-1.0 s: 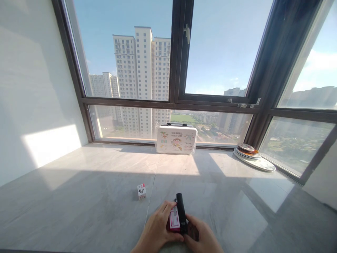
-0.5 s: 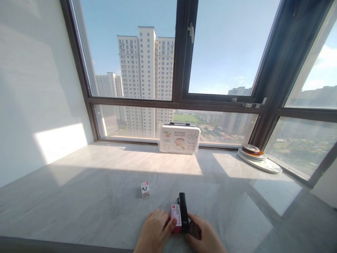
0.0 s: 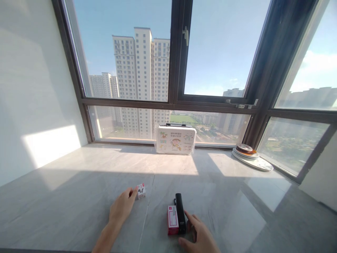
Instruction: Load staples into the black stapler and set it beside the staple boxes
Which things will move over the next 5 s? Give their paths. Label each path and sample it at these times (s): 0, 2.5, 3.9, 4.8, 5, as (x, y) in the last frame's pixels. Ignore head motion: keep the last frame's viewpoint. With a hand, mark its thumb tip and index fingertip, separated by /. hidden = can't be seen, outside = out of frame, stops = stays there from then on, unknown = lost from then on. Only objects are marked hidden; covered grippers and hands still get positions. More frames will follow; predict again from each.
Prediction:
black stapler: (181, 213) (228, 200) stops
small white printed box: (141, 190) (214, 191) stops
left hand: (139, 187)/(137, 199) (166, 187)/(167, 195) (158, 200)/(156, 188) unknown
right hand: (183, 243)/(183, 211) (235, 222)/(248, 232) unknown

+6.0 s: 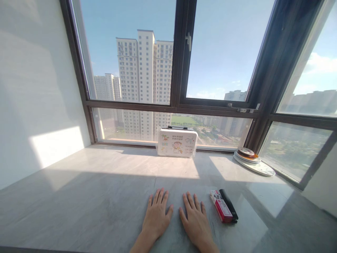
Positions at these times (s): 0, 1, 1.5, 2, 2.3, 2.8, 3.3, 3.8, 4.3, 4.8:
black stapler: (229, 206) (229, 206) (228, 205) (205, 207) (175, 204) (187, 213) (186, 213) (193, 216) (169, 216) (185, 207)
small white printed box: (215, 195) (215, 195) (215, 195) (195, 198) (165, 194) stops
red staple box: (226, 221) (226, 221) (226, 221) (199, 223) (182, 219) (156, 213) (156, 213) (159, 213) (166, 219) (175, 226)
red staple box: (223, 209) (223, 209) (223, 209) (198, 211) (163, 203) (149, 192) (145, 194) stops
red staple box: (225, 217) (225, 217) (225, 217) (199, 219) (162, 212) (147, 199) (137, 210) stops
left hand: (171, 207)/(169, 192) (171, 218)/(170, 200) (172, 221)/(170, 203) (171, 218)/(169, 203) (168, 208)/(162, 196) (152, 197)/(149, 192) (143, 212)/(141, 205) (164, 214)/(162, 205) (174, 241)/(176, 212) (170, 238)/(170, 224)
right hand: (182, 210)/(184, 195) (184, 221)/(185, 204) (226, 204)/(222, 197) (202, 202)/(202, 211) (177, 199)/(175, 203) (188, 209)/(186, 211) (187, 209)/(185, 211) (193, 211)/(192, 206) (166, 206)/(169, 204) (196, 212)/(193, 222)

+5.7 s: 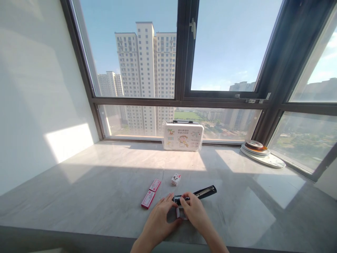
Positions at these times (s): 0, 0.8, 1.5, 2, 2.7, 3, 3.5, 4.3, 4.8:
black stapler: (194, 195) (197, 201) (197, 201) (195, 199) (190, 197) (192, 197) (192, 197) (199, 207) (161, 202)
small white printed box: (176, 180) (176, 180) (176, 180) (176, 180) (176, 180) (176, 180) (176, 180) (178, 185) (154, 191)
red staple box: (182, 213) (180, 214) (187, 214) (190, 215) (188, 215) (160, 203) hidden hidden hidden
left hand: (178, 222)/(180, 209) (177, 222)/(178, 210) (182, 208)/(182, 217) (183, 207)/(184, 210) (191, 220)/(189, 217) (165, 203)/(160, 203) (164, 198)/(163, 186) (177, 193)/(179, 185) (154, 200)/(158, 194)
right hand: (181, 197)/(181, 200) (185, 216)/(183, 216) (194, 208)/(200, 221) (202, 190)/(202, 190) (187, 199)/(190, 196) (189, 198)/(191, 194) (190, 198)/(192, 195) (198, 199)/(195, 204) (159, 201)/(157, 201)

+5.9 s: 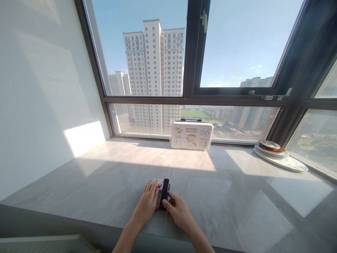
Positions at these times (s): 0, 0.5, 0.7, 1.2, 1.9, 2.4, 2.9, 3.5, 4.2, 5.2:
left hand: (158, 190)/(162, 187) (158, 190)/(161, 186) (157, 190)/(161, 186) (155, 189)/(158, 183) (155, 189)/(159, 184) (154, 189)/(158, 183) (198, 204)/(197, 190) (196, 204)/(195, 189) stops
right hand: (163, 200)/(162, 196) (164, 200)/(162, 198) (164, 201)/(164, 194) (165, 201)/(166, 195) (165, 202)/(166, 195) (164, 201)/(165, 195) (205, 198)/(202, 188) unknown

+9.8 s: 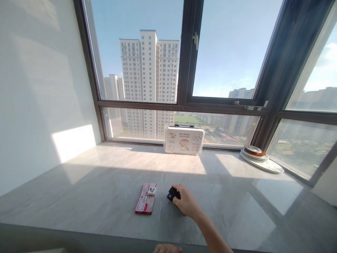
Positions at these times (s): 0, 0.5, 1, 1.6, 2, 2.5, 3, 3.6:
black stapler: (174, 195) (188, 196) (194, 197) stops
red staple box: (149, 204) (149, 204) (151, 201) (189, 215) (187, 215) (189, 216) (194, 219) (192, 217)
right hand: (175, 198)/(171, 187) (187, 188)/(186, 186) (222, 209)/(217, 205) (197, 208)/(199, 218) (194, 214)/(191, 214) (200, 212)/(197, 213) (196, 226)/(195, 213) (185, 202)/(183, 201)

